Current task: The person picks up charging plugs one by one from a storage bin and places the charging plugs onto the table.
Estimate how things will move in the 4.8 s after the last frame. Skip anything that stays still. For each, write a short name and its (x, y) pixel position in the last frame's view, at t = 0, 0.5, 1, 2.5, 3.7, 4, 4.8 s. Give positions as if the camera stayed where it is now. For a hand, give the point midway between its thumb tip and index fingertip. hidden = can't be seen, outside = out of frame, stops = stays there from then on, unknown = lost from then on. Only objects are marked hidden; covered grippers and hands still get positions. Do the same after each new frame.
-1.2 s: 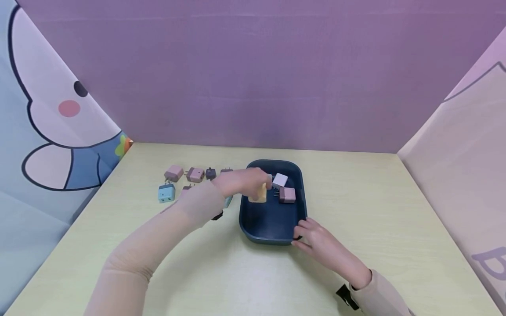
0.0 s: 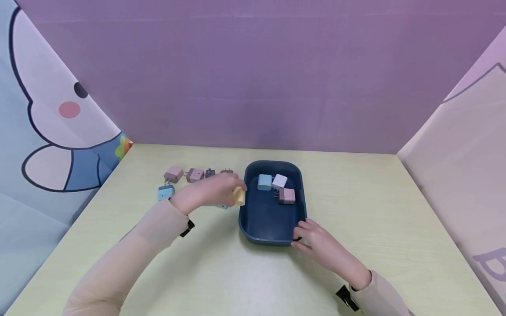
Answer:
yellow charging plug: (240, 197) (231, 202) (228, 211) (225, 224) stops
left hand: (237, 198) (229, 204) (225, 212) (224, 225) (233, 207) (243, 201) (272, 194)

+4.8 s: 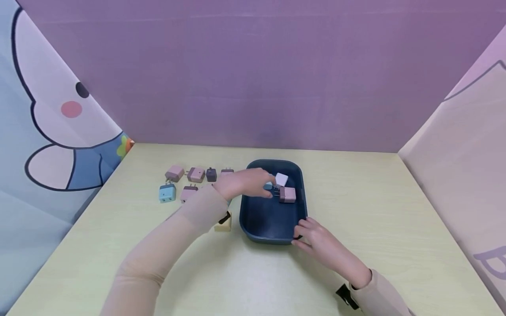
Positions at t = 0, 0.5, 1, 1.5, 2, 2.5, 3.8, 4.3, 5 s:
left hand: (273, 193) (285, 191) (292, 187) (296, 189) (291, 197) (290, 199) (284, 202) (283, 201) (278, 200)

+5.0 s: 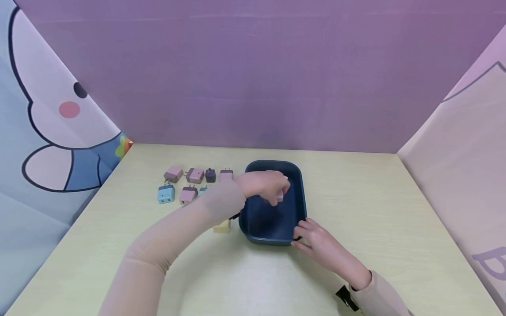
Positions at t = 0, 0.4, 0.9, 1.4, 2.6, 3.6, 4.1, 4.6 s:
pink and gray charging plug: (277, 197) (271, 196) (254, 197) (233, 199) (204, 215) (203, 218) stops
left hand: (278, 201) (271, 202) (254, 203) (233, 204) (205, 218) (207, 222) stops

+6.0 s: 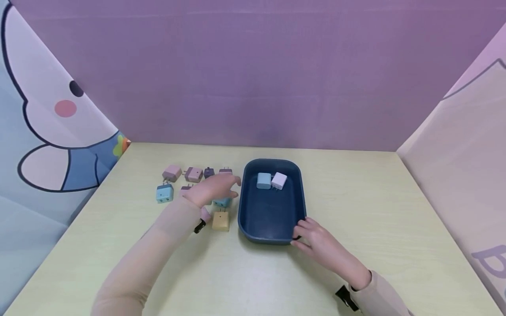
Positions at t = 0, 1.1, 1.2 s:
left hand: (238, 192) (265, 176) (266, 174)

